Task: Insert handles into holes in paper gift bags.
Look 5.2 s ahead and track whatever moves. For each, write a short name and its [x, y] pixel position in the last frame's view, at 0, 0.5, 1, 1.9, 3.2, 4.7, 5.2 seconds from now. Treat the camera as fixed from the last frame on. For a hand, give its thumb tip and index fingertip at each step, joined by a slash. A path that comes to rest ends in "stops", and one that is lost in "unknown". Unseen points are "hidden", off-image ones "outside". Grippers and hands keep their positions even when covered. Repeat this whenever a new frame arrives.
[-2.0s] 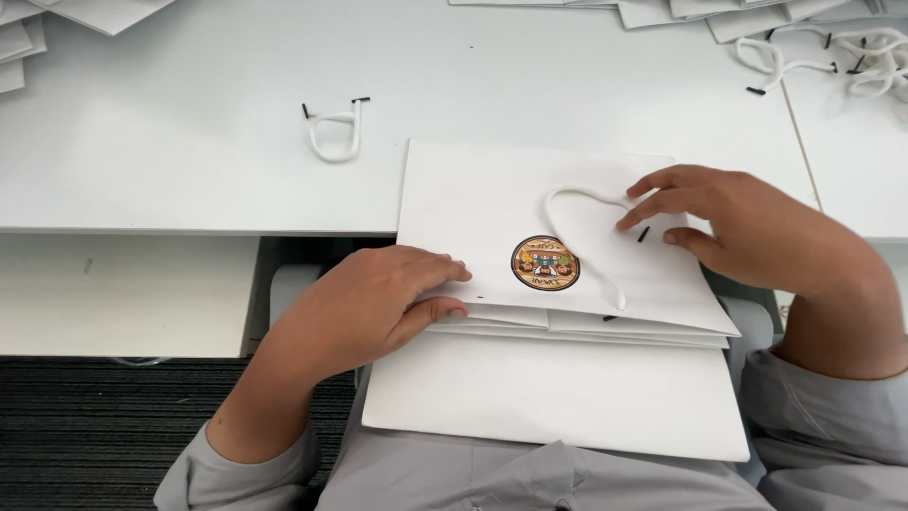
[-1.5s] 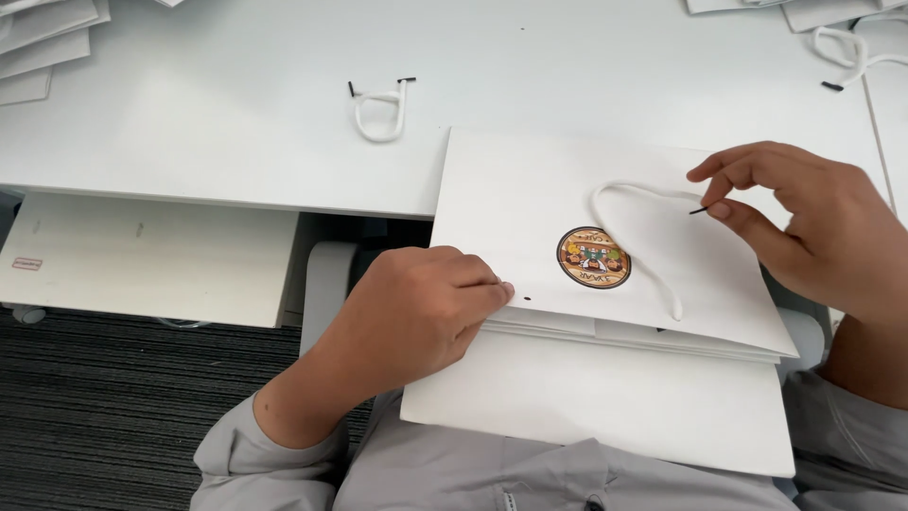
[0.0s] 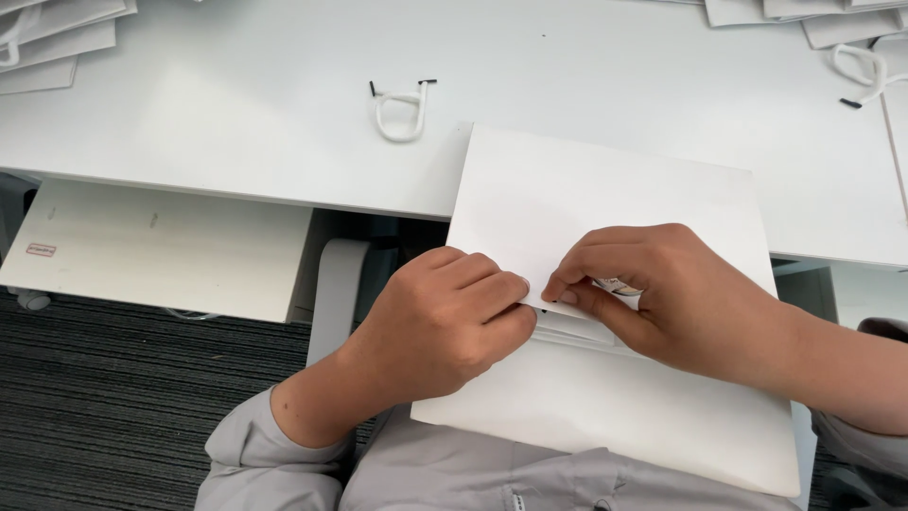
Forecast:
white paper gift bag with round logo: [607, 301] [606, 296] [610, 286] [612, 291] [605, 293] [587, 269] [584, 268]
white rope handle with black tips: [619, 287] [630, 233] [625, 221] [578, 287] [651, 192] stops
white rope handle with black tips: [400, 119] [400, 119] [400, 119] [400, 119] [403, 114] outside [757, 361]
left hand: [515, 313]/[506, 317] [509, 308]/[511, 307] [533, 310]/[516, 290] [529, 302]/[519, 307] [438, 166]/[431, 139] [674, 316]/[647, 292] [643, 299]/[647, 291]
right hand: [569, 302]/[560, 299] [593, 316]/[566, 265] [592, 288]/[568, 268] [583, 302]/[578, 281] [723, 352]/[737, 215] outside/[886, 385] [750, 369]/[723, 337]

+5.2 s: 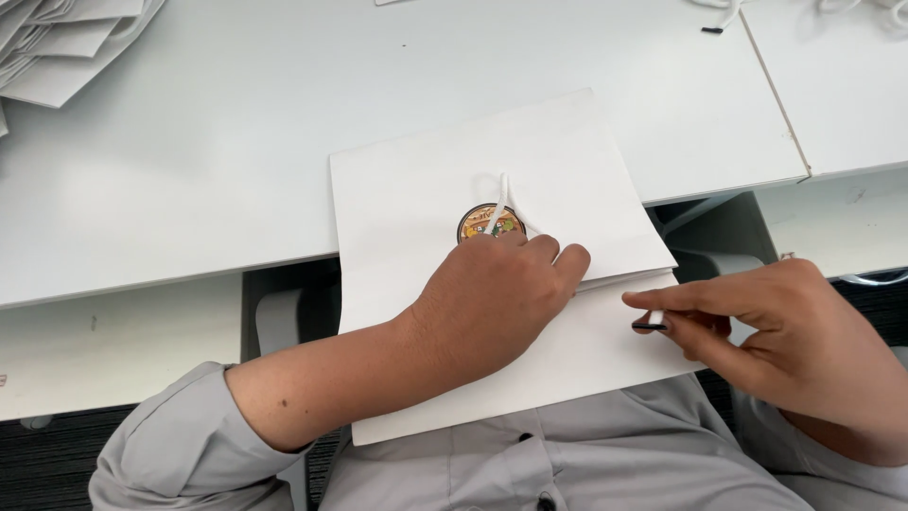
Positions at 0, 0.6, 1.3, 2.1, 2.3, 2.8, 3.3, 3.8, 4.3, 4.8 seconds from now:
white paper gift bag with round logo: [504, 263] [505, 265] [511, 275] [509, 269] [508, 272] [513, 278] [510, 282] [501, 277] stops
white rope handle with black tips: [655, 318] [621, 312] [638, 325] [604, 327] [588, 306] [593, 288] [591, 285] [581, 285] hidden hidden
left hand: [541, 285]/[542, 276] [570, 299]/[561, 292] [569, 303]/[576, 296] [566, 308]/[580, 286] [558, 290]/[557, 278] [551, 288]/[550, 289] [535, 278]/[555, 281] [527, 280]/[545, 284] [549, 289]/[548, 290] [545, 296]/[518, 302]
right hand: [669, 322]/[640, 297] [628, 327]/[613, 302] [656, 336]/[656, 328] [626, 348]/[619, 332] [605, 327]/[608, 317] [604, 298]/[615, 296] [595, 294]/[619, 301] [579, 289]/[603, 300] [579, 294]/[594, 293] [590, 289]/[604, 285]

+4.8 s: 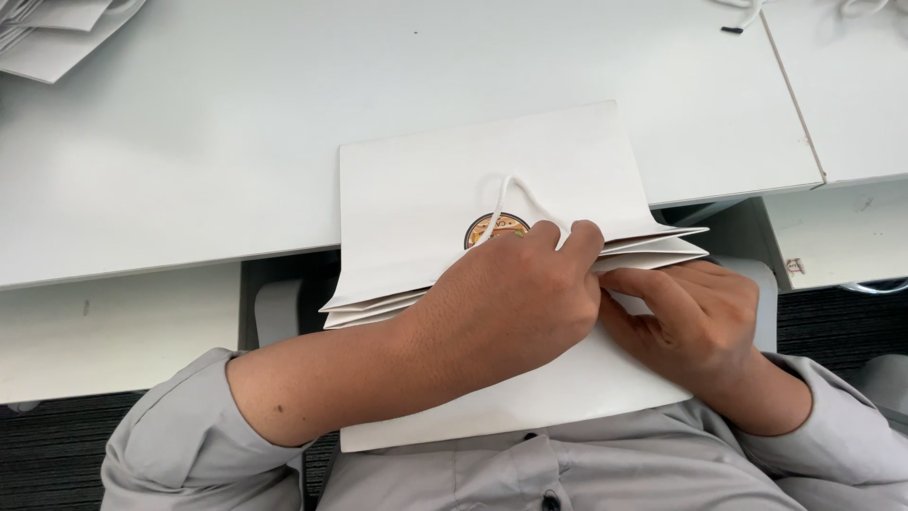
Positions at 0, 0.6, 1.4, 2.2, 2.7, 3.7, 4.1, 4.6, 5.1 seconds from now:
white paper gift bag with round logo: [508, 270] [510, 270] [491, 263] [507, 275] [496, 278] stops
white rope handle with black tips: hidden hidden [682, 337] [542, 373] [597, 404] [528, 433] [525, 417] [469, 327] [523, 414]
left hand: [554, 290]/[527, 295] [567, 290]/[533, 290] [463, 353]/[456, 334] [434, 309]/[430, 275] [410, 295]/[430, 293] [381, 295]/[440, 279] stops
right hand: [599, 285]/[614, 280] [597, 296]/[616, 289] [727, 381]/[726, 330] [670, 410]/[633, 401] [718, 395]/[696, 371] [477, 344]/[471, 335] [477, 327]/[465, 323] [484, 336]/[462, 328] [491, 344]/[470, 333]

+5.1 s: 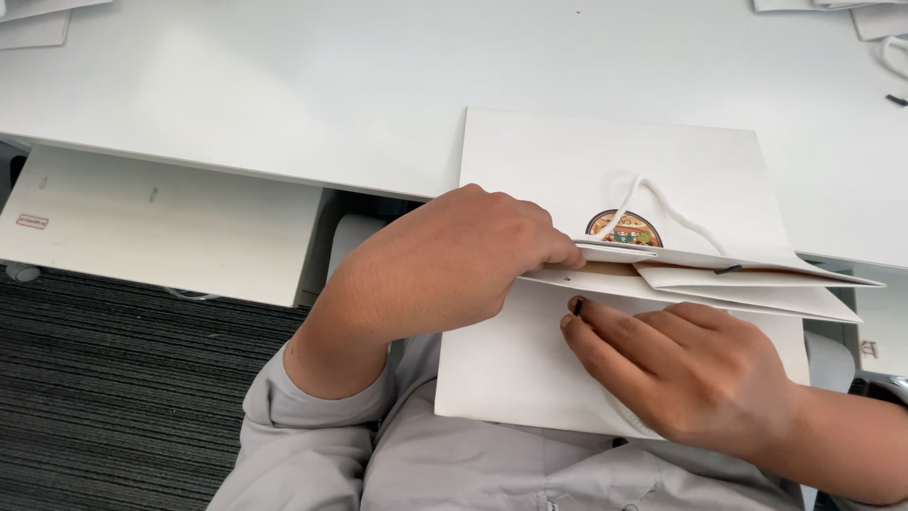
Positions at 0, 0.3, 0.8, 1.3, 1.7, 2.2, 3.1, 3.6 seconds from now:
white paper gift bag with round logo: [621, 267] [622, 267] [619, 264] [634, 257] [645, 257] [657, 255] [670, 256] [789, 262]
white rope handle with black tips: [640, 177] [640, 177] [640, 177] [640, 177] [640, 177] [640, 177] [640, 177] [670, 321]
white rope handle with black tips: [624, 412] [566, 297] [605, 387] [603, 344] [572, 311] [571, 306] [676, 405] [631, 333]
left hand: [494, 262]/[566, 257] [498, 264]/[568, 259] [521, 267]/[540, 276] [532, 286]/[531, 287] [528, 300]/[526, 294] [537, 294]/[545, 280] [543, 306]/[551, 267] [643, 325]/[700, 287]
right hand: [600, 336]/[582, 319] [589, 321]/[572, 310] [587, 298]/[588, 298] [589, 334]/[594, 293] [600, 324]/[598, 304] [602, 320]/[604, 301] [710, 427]/[709, 399] [711, 350]/[730, 285]

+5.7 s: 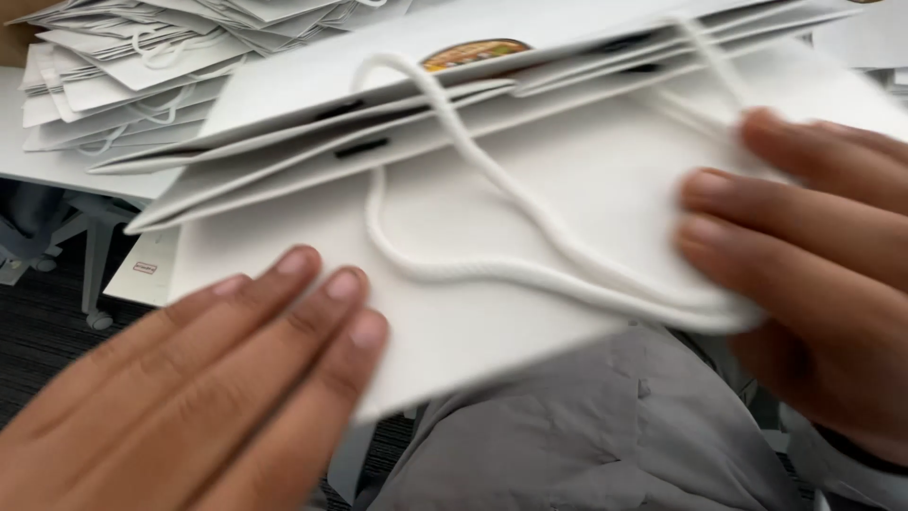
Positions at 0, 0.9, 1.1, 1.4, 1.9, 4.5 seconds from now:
left hand: [333, 360]/[366, 326] [342, 190]/[343, 181] [370, 186]/[352, 173] [502, 210]/[465, 150] [554, 277]/[536, 178] [567, 243]/[550, 154]
right hand: [645, 224]/[627, 202] [456, 200]/[434, 153] [491, 260]/[477, 201] [606, 280]/[587, 200] [649, 282]/[643, 197] outside

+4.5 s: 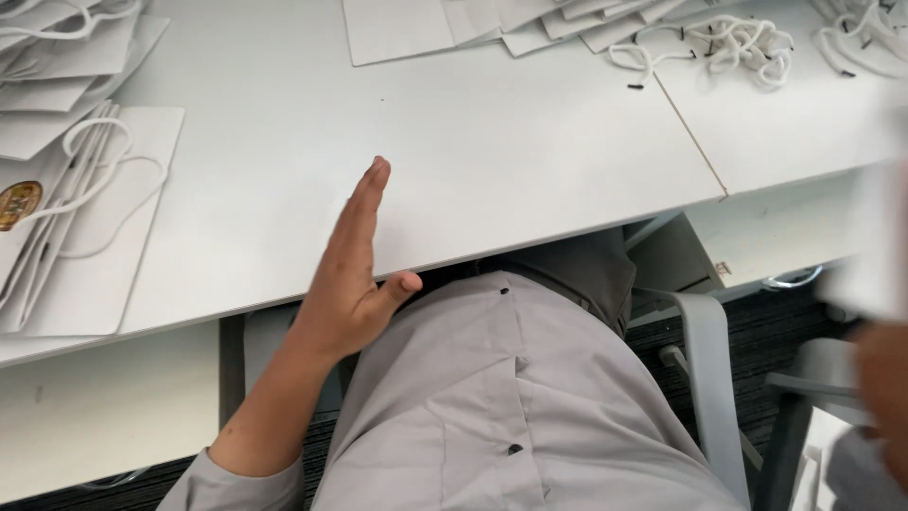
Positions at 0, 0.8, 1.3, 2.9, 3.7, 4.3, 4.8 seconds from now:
white paper gift bag with round logo: [872, 241] [443, 209] [477, 197] [477, 197] [477, 197] [477, 197] [498, 238]
white rope handle with black tips: [641, 61] [641, 61] [648, 96] [276, 136] [290, 149] [314, 166] [314, 166]
white rope handle with black tips: hidden hidden hidden [763, 96] [712, 109] [663, 122] [670, 130]
left hand: [425, 279]/[386, 171] [456, 307]/[428, 206] [459, 306]/[438, 208] [275, 138]/[288, 111] [336, 205]/[297, 165] [420, 267]/[397, 174] [438, 348]/[468, 302]
right hand: [835, 311]/[783, 226] [626, 183]/[628, 137] [666, 102]/[658, 98] [735, 119]/[747, 84] unknown

